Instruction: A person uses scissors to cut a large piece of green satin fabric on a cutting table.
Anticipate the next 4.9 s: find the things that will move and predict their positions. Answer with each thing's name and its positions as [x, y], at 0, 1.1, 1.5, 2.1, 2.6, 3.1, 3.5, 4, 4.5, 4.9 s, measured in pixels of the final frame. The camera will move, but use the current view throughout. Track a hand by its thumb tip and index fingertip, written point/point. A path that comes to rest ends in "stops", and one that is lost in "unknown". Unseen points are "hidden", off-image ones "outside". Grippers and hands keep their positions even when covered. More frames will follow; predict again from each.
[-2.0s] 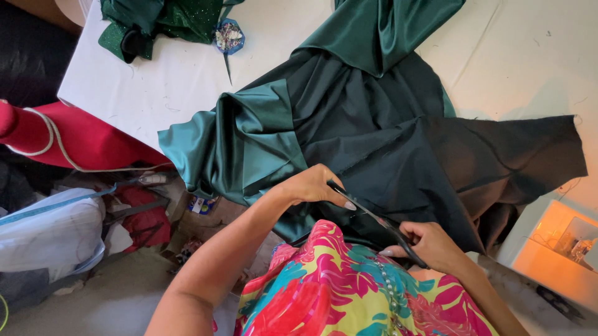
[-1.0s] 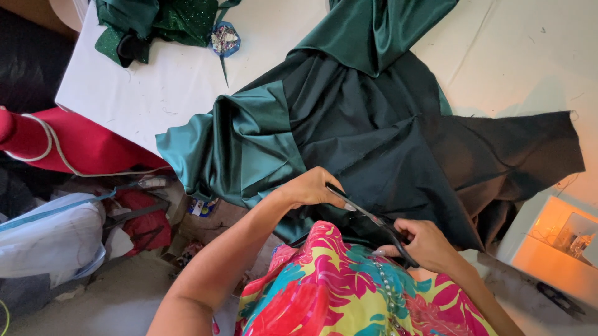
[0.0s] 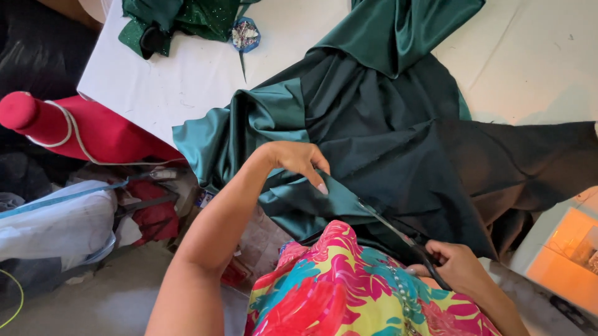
black-handled scissors: [407, 240] [387, 218] [382, 213] [378, 210] [375, 206] [372, 206] [368, 203] [378, 216] [397, 240] [401, 247]
left hand: [324, 193]/[325, 189] [346, 186]/[349, 187] [343, 186]/[346, 186] [344, 187]/[347, 185] [350, 190]/[349, 184] [349, 191]/[348, 188] [352, 194]/[348, 190] [324, 203]/[331, 183] [314, 174]/[333, 181] [305, 176]/[312, 171]
right hand: [406, 270]/[437, 266] [384, 250]/[414, 245] [378, 244]/[408, 240] [374, 240]/[407, 235] [375, 238]/[395, 230] [370, 238]/[396, 229] [365, 237]/[391, 227] [374, 248]/[410, 243] [392, 270]/[417, 272] [398, 276]/[426, 279]

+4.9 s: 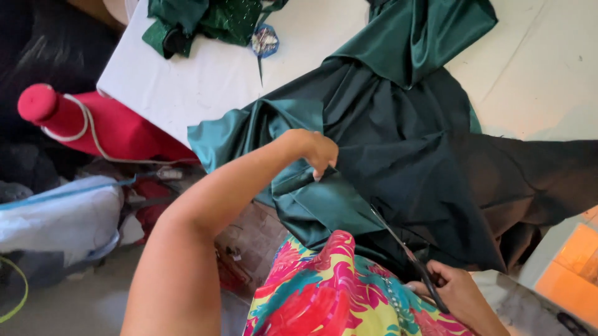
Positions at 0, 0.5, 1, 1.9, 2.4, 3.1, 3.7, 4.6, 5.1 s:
black-handled scissors: [409, 254] [393, 221] [416, 210] [388, 179] [384, 182] [384, 183] [376, 175] [374, 178] [370, 170]
large green satin fabric: [383, 155] [377, 140] [381, 138] [386, 128] stops
left hand: [317, 179]/[323, 174] [316, 145]/[329, 148] [336, 133]/[313, 128] [341, 126]/[340, 133] [337, 126]/[337, 132] stops
right hand: [405, 283]/[434, 287] [385, 251]/[422, 254] [410, 239]/[440, 240] [383, 210]/[403, 199] [380, 210]/[401, 204] [381, 212]/[401, 208] [371, 205]/[393, 197] [372, 208]/[390, 202] [363, 197]/[387, 195]

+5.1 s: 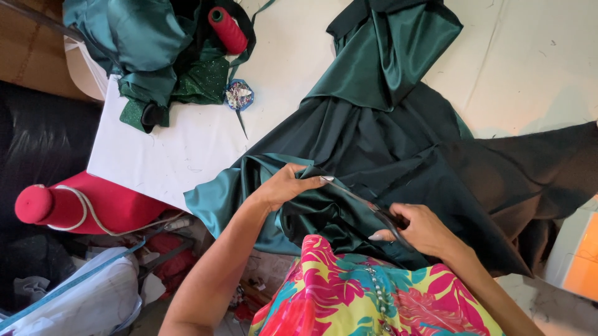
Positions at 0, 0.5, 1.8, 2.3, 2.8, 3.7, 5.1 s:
black-handled scissors: [373, 207] [370, 207] [367, 204] [364, 203] [368, 206] [363, 202] [357, 199]
left hand: [328, 179]/[332, 178] [331, 182]/[332, 181] [334, 186]/[337, 180] [318, 191]/[320, 183] [326, 186]/[326, 182] [327, 183]/[326, 180] [337, 192]/[336, 188]
right hand: [373, 238]/[396, 229] [371, 240]/[395, 228] [370, 236]/[392, 227] [366, 236]/[391, 224] [375, 240]/[391, 231] [366, 236]/[389, 225] [361, 233]/[385, 222]

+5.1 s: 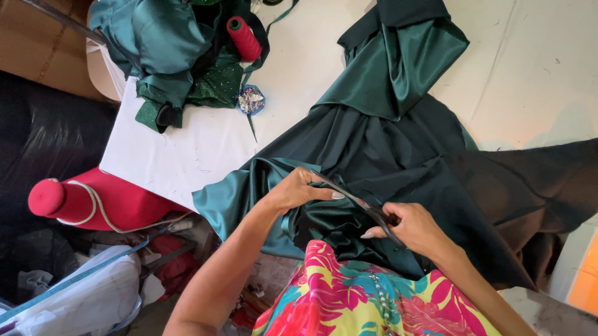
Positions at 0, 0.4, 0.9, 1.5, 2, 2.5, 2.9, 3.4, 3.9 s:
black-handled scissors: [363, 204] [394, 192] [445, 225] [448, 237] [449, 215] [465, 212] [458, 208] [433, 198] [403, 200]
large green satin fabric: [381, 176] [379, 177] [376, 185] [378, 200] [375, 189] [380, 184] [383, 181] stops
left hand: [345, 195]/[343, 191] [329, 203]/[330, 193] [303, 224]/[308, 217] [322, 213]/[319, 195] [303, 161]/[307, 146] [313, 163]/[322, 153] [334, 176]/[341, 178] [357, 185]/[349, 183] [352, 183]/[349, 181]
right hand: [366, 237]/[390, 228] [378, 229]/[394, 208] [437, 270]/[448, 256] [449, 280]/[460, 272] [444, 251]/[458, 251] [460, 244]/[474, 249] [458, 235]/[477, 238] [432, 231]/[458, 227] [409, 231]/[436, 220]

